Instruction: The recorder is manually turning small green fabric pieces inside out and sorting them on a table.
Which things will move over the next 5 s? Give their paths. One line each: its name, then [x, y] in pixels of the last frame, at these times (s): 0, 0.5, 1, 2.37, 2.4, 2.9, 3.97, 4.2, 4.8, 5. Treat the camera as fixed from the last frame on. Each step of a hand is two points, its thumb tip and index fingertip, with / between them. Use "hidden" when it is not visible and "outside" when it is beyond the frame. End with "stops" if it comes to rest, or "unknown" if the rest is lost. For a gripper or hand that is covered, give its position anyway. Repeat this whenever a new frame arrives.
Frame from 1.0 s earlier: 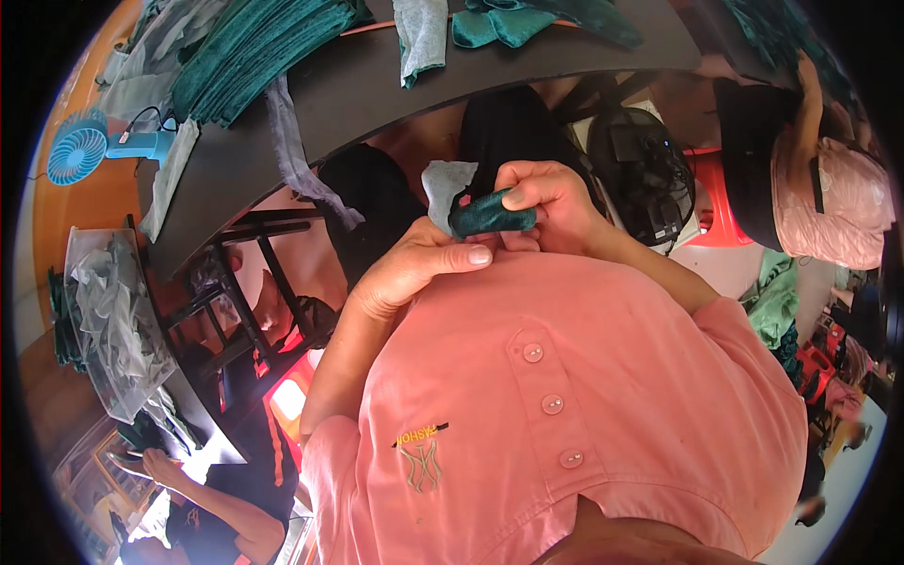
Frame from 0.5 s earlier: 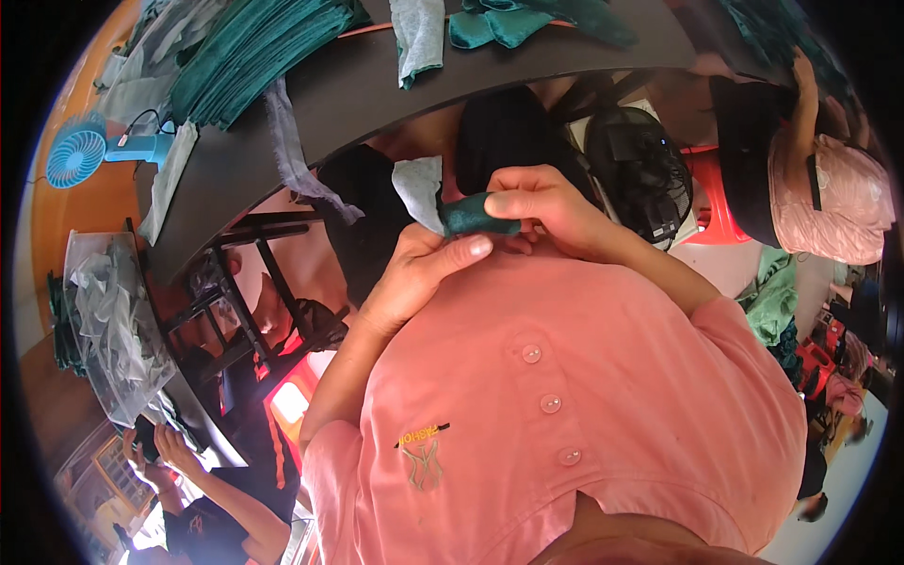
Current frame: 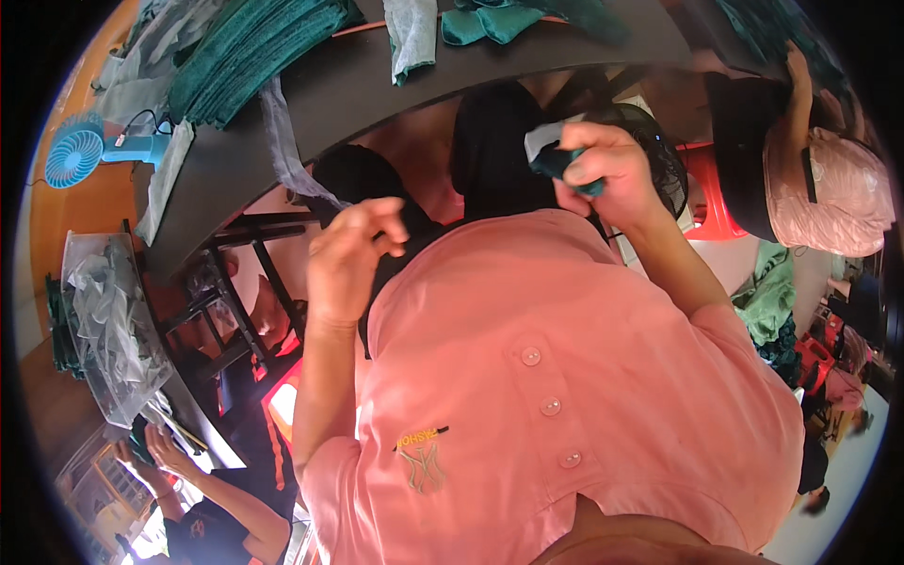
green velvet fabric tube with grey reverse side: [557, 158] [523, 193] [506, 212] [481, 116] [478, 114] [475, 105] [444, 105] [468, 112] [464, 118] [440, 102]
left hand: [358, 219]/[390, 202] [507, 201]/[497, 200] [490, 183]/[489, 181] [453, 126]/[467, 95] [453, 124]/[463, 93] [462, 117]/[485, 92] [438, 111]/[458, 80] [447, 118]/[466, 97] [453, 122]/[485, 93] [437, 104]/[448, 90]
right hand: [576, 171]/[587, 174] [533, 208]/[562, 188] [520, 233]/[551, 211] [496, 150]/[510, 146] [493, 154]/[508, 150] [495, 141]/[506, 138] [483, 108]/[487, 102] [498, 98]/[505, 100] [491, 123]/[502, 121] [498, 113]/[510, 92]

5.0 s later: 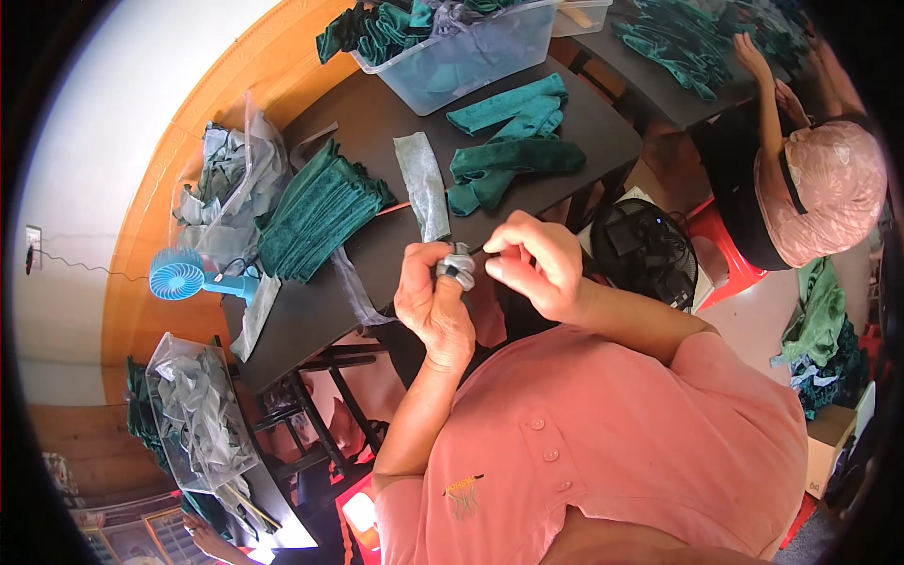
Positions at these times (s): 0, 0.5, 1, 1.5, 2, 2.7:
green velvet fabric tube with grey reverse side: [456, 267] [473, 255] [515, 296] [476, 309] [489, 304] [485, 302]
left hand: [455, 268]/[459, 257] [478, 263]/[472, 251] [509, 302]/[525, 304] [449, 319]/[504, 380] [460, 301]/[517, 358] [468, 305]/[511, 347]
right hand: [495, 269]/[499, 252] [492, 250]/[501, 242] [476, 257]/[477, 259] [521, 278]/[515, 259] [524, 296]/[527, 289] [528, 255]/[536, 249]

